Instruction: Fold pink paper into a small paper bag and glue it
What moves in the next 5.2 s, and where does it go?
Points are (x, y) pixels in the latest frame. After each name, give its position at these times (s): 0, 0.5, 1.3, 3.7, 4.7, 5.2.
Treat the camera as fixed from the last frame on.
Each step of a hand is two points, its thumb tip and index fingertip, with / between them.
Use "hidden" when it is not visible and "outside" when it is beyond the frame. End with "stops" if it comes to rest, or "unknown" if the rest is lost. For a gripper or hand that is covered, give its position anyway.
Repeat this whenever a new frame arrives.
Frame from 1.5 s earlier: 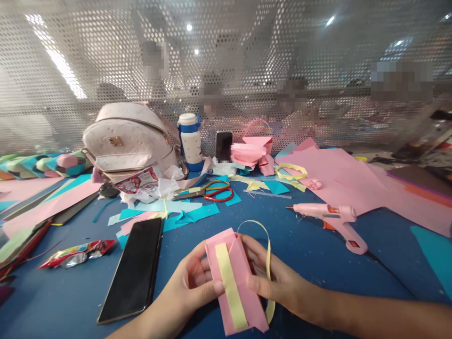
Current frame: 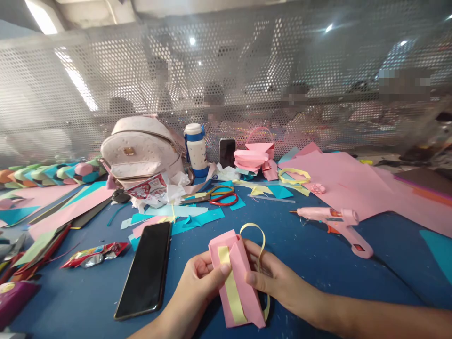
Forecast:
small pink paper bag with yellow stripe and handle: (236, 280) (228, 277) (264, 123) (258, 145) stops
pink paper sheet: (341, 181) (341, 181) (341, 181) hidden (338, 177) (339, 165)
left hand: (234, 260)/(245, 260) (224, 263)/(226, 246) (222, 272)/(225, 247) (226, 276)/(233, 252) (227, 277)/(235, 253) (228, 280)/(239, 260)
right hand: (246, 273)/(226, 238) (246, 292)/(224, 245) (270, 114)/(269, 109) unknown

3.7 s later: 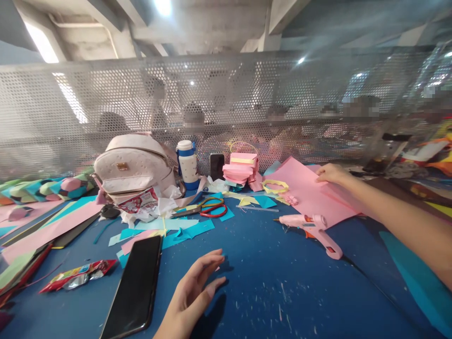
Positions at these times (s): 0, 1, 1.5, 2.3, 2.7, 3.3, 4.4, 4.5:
pink paper sheet: hidden (315, 187) (314, 177) (325, 125) (304, 175) (246, 310) (266, 297) (265, 313)
left hand: (213, 280)/(220, 259) (214, 281)/(222, 260) (215, 283)/(225, 266) (219, 286)/(226, 269) (210, 276)/(218, 254) (187, 240)/(188, 216) (173, 249)/(171, 214) (184, 255)/(196, 222)

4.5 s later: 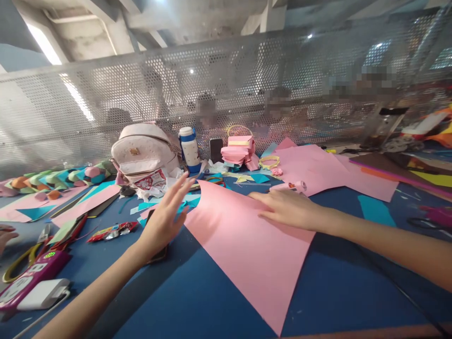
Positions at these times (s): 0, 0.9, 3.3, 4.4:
pink paper sheet: (249, 243) (253, 245) (241, 224) (240, 229)
left hand: (189, 206)/(196, 182) (233, 200)/(248, 199) (237, 236)/(246, 210) (231, 230)/(243, 214)
right hand: (261, 211)/(254, 204) (264, 277)/(233, 239) unknown

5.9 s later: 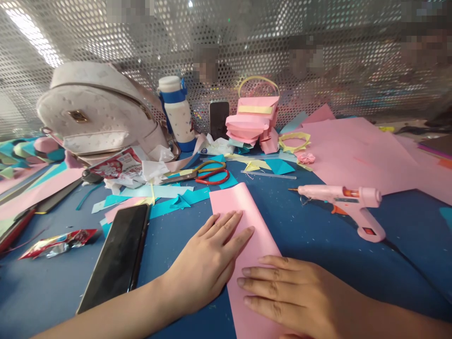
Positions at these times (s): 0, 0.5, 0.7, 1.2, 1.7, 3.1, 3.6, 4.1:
pink paper sheet: (251, 258) (251, 258) (251, 258) (251, 257) (250, 257) (252, 253) (249, 244) (248, 246)
left hand: (226, 253)/(254, 230) (226, 253)/(253, 229) (226, 253)/(253, 228) (228, 253)/(252, 231) (229, 254)/(253, 230) (241, 257)/(245, 246) (216, 269)/(230, 257) (218, 293)/(232, 290)
right hand: outside/(241, 302) outside/(242, 304) outside/(242, 304) outside/(241, 302) outside/(239, 303) outside/(242, 304) (278, 329)/(241, 297) (278, 332)/(241, 293)

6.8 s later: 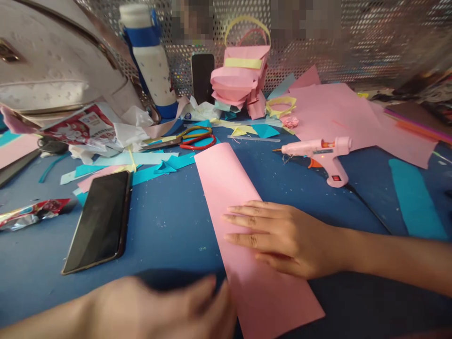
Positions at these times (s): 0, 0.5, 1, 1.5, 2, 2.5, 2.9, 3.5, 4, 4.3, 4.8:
left hand: (213, 302)/(231, 278) (218, 319)/(243, 296) (219, 317)/(242, 298) (219, 312)/(245, 298) (215, 294)/(238, 275) (204, 264)/(225, 239) (212, 274)/(229, 250) (223, 272)/(245, 267) (227, 271)/(246, 267) (225, 272)/(245, 267) (224, 316)/(246, 271)
right hand: (258, 257)/(230, 241) (259, 261)/(230, 242) (260, 260)/(230, 241) (259, 259)/(229, 241) (259, 258)/(228, 239) (257, 256)/(226, 236) (257, 256)/(225, 236) (275, 276)/(238, 232) (279, 273)/(255, 209) (249, 239)/(239, 186) (216, 192)/(226, 152)

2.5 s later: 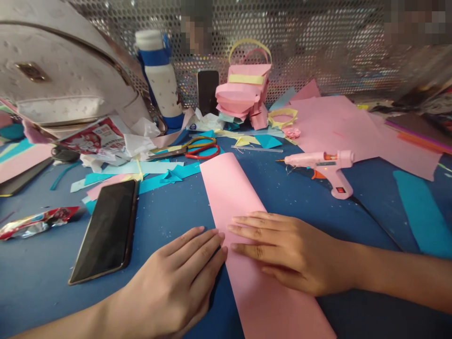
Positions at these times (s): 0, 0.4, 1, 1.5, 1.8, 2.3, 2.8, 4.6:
left hand: (210, 277)/(231, 251) (219, 288)/(235, 262) (229, 286)/(252, 281) (234, 285)/(253, 281) (231, 286)/(252, 282) (231, 334)/(253, 286) outside/(252, 288) outside/(253, 290)
right hand: (264, 269)/(232, 248) (264, 270)/(231, 248) (282, 292)/(244, 245) (287, 288)/(260, 221) (255, 251)/(243, 197) (221, 202)/(230, 162) (234, 224)/(237, 180) outside/(281, 274)

